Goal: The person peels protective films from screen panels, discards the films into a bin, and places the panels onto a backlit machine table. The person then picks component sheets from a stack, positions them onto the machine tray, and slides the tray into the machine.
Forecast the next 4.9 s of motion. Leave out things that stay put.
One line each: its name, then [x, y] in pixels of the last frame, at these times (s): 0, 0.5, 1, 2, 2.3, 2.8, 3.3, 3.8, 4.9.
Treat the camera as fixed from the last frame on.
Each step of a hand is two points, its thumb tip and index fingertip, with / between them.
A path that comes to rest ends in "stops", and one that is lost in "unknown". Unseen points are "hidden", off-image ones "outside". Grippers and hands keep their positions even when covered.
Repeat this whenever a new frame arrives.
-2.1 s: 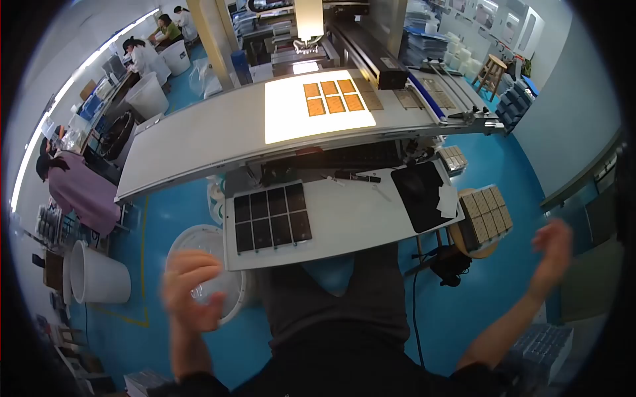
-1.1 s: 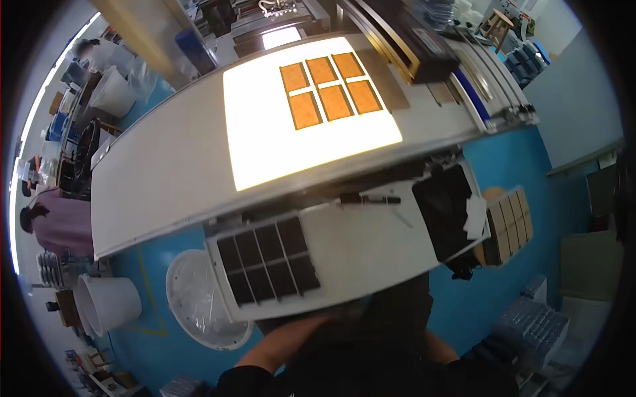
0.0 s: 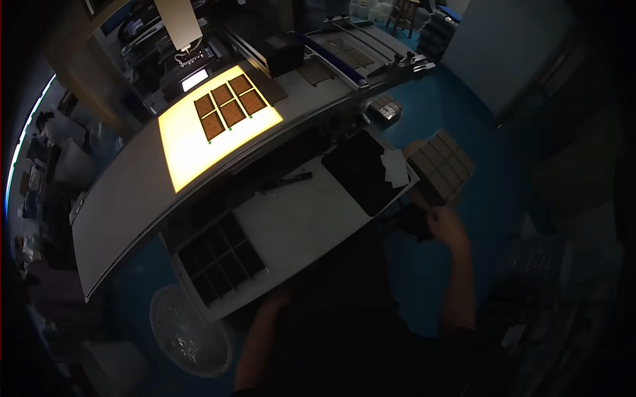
clear protective film: hidden hidden hidden hidden hidden [205, 259] [208, 258] [210, 256] [218, 257]
left hand: [295, 283]/[288, 274] [307, 299]/[301, 284] [282, 281]/[276, 265] [255, 274]/[252, 271] [256, 279]/[252, 276] [256, 278]/[244, 270] [254, 275]/[252, 273] [255, 272]/[254, 270] [211, 246]/[207, 248]
right hand: [429, 219]/[430, 218] [389, 168]/[389, 165] [382, 156]/[380, 152] [277, 243]/[274, 238] [265, 267]/[259, 260] [259, 266]/[252, 267] [263, 271]/[263, 273] [263, 270]/[266, 271] [263, 264]/[271, 270]

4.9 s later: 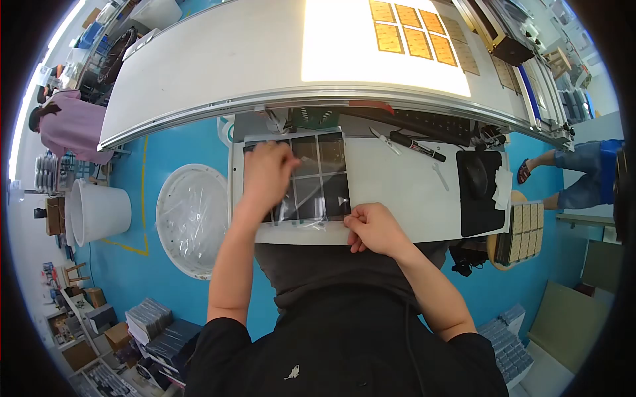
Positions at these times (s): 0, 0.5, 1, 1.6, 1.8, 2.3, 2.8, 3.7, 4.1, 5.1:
dark eight-panel screen sheet: [296, 178] [295, 178] [297, 177] [288, 179] [291, 189] [282, 193] [258, 61] [279, 26] stops
clear protective film: [298, 181] [226, 155] [147, 208] [184, 216] [182, 221] [182, 221] hidden hidden hidden hidden
left hand: [297, 162]/[288, 161] [194, 152]/[191, 157] [130, 212]/[127, 202] [219, 229]/[219, 223] [219, 241]/[230, 236] [234, 240]/[243, 226] [143, 78]/[164, 42] [252, 65]/[214, 43] [248, 65]/[215, 40] [330, 228]/[331, 223]
right hand: [347, 219]/[350, 230] [348, 220]/[351, 231] [343, 220]/[349, 229] [344, 218]/[337, 230] [352, 220]/[348, 234] [370, 234]/[370, 242] [402, 206]/[400, 211] [402, 206]/[400, 211] [401, 206]/[400, 212] [360, 219]/[354, 214]

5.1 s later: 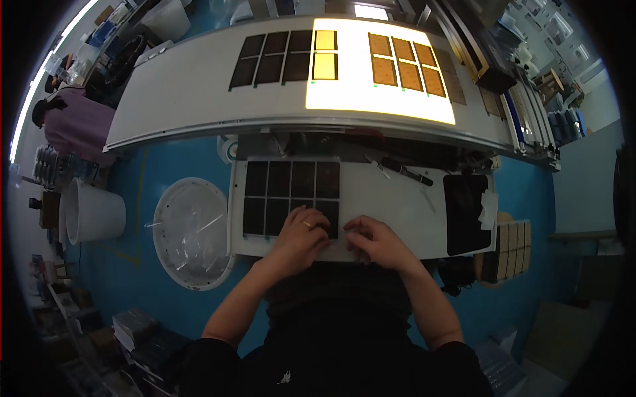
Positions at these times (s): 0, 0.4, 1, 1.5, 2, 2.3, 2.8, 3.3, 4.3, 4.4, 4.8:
dark eight-panel screen sheet: [291, 198] [293, 194] [292, 195] [294, 194] [295, 194] [296, 194] [295, 194] [293, 192] [270, 202] [269, 202] [264, 207]
clear protective film: hidden [292, 196] [292, 196] [292, 196] [292, 195] [293, 196] [293, 196] [295, 196] [107, 195] [145, 197] [179, 229]
left hand: [324, 244]/[324, 239] [323, 246]/[322, 240] [322, 230]/[318, 226] [320, 226]/[316, 228] [322, 227]/[318, 229] [321, 225]/[317, 227] [329, 232]/[323, 227] [314, 217]/[312, 215] [131, 204]/[127, 194] [157, 215]/[155, 205] [205, 241]/[202, 242]
right hand: [351, 236]/[346, 232] [338, 243]/[331, 242] [332, 243]/[329, 239] [330, 244]/[330, 237] [341, 237]/[337, 222] [337, 237]/[335, 231] [335, 241]/[337, 245] [335, 238]/[339, 247] stops

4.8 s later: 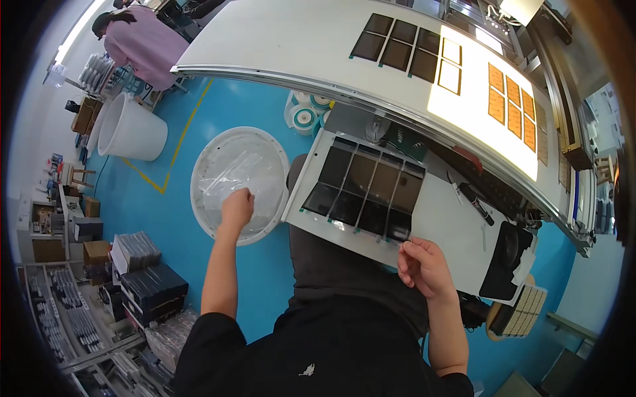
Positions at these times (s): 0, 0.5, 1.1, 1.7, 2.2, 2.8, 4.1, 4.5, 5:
dark eight-panel screen sheet: [367, 194] [362, 210] [277, 150] [284, 31] [285, 29] [299, 33] stops
left hand: [252, 198]/[248, 198] [304, 228]/[314, 230] [204, 167]/[214, 179] [234, 37]/[236, 28] [237, 36]/[235, 35] [360, 175]/[368, 171] [396, 261]/[409, 236] [405, 250]/[413, 237] [397, 250]/[403, 234]
right hand: [408, 243]/[404, 253] [387, 268]/[384, 279] [461, 257]/[452, 257] [475, 256]/[469, 257] [478, 256]/[472, 258] [513, 249]/[526, 241] [551, 250]/[557, 250] [604, 209]/[607, 212] [590, 200]/[596, 213]

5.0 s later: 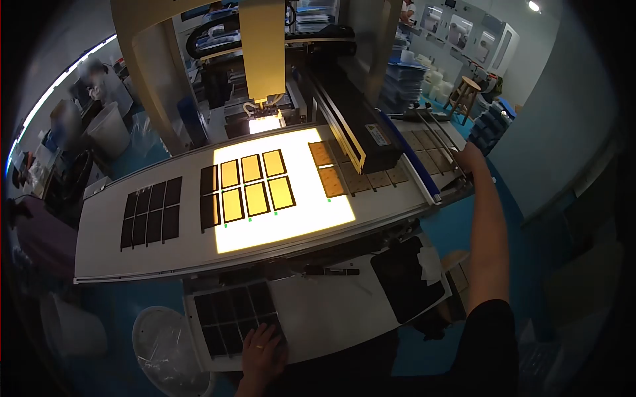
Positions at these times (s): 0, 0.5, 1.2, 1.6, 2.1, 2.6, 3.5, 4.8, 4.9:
tan eight-panel sheet: [429, 152] [433, 156] [504, 137] [514, 232] [474, 277] [473, 277] [470, 284] stops
left hand: [285, 349]/[278, 338] [285, 350]/[279, 338] [284, 350]/[279, 339] [283, 353]/[280, 343] [283, 353]/[281, 345] [283, 352]/[280, 345] [270, 354]/[268, 352] [264, 338]/[263, 338] [264, 338]/[263, 339]
right hand: [449, 150]/[467, 150] [451, 156]/[461, 155] [528, 137]/[531, 139] [542, 212]/[541, 213] [502, 269]/[501, 270] [499, 271]/[500, 273] [285, 358]/[284, 350] [284, 357]/[276, 350] [284, 357]/[276, 346]

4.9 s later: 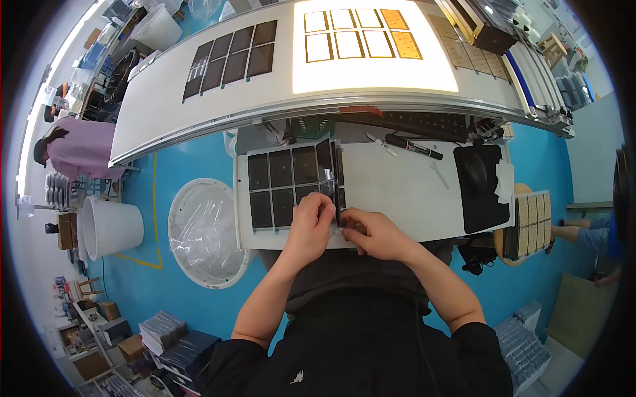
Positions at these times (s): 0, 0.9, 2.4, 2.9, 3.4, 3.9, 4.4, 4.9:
dark eight-panel screen sheet: [294, 186] [295, 185] [296, 188] [298, 188] [299, 187] [290, 187] [259, 202] [125, 154]
clear protective film: [294, 186] [292, 185] [272, 176] [156, 188] [214, 225] [168, 233] stops
left hand: [330, 207]/[328, 209] [331, 206]/[328, 206] [235, 157]/[230, 157] [132, 203]/[131, 207] [223, 253]/[221, 247] [209, 236]/[223, 248] [203, 239]/[210, 228] [59, 187]/[59, 173]
right hand: [347, 235]/[340, 221] [339, 228]/[345, 232] [347, 224]/[353, 234] [345, 224]/[352, 233] [341, 224]/[346, 233] [336, 214]/[334, 227] [359, 226]/[354, 227] [384, 196]/[380, 197]

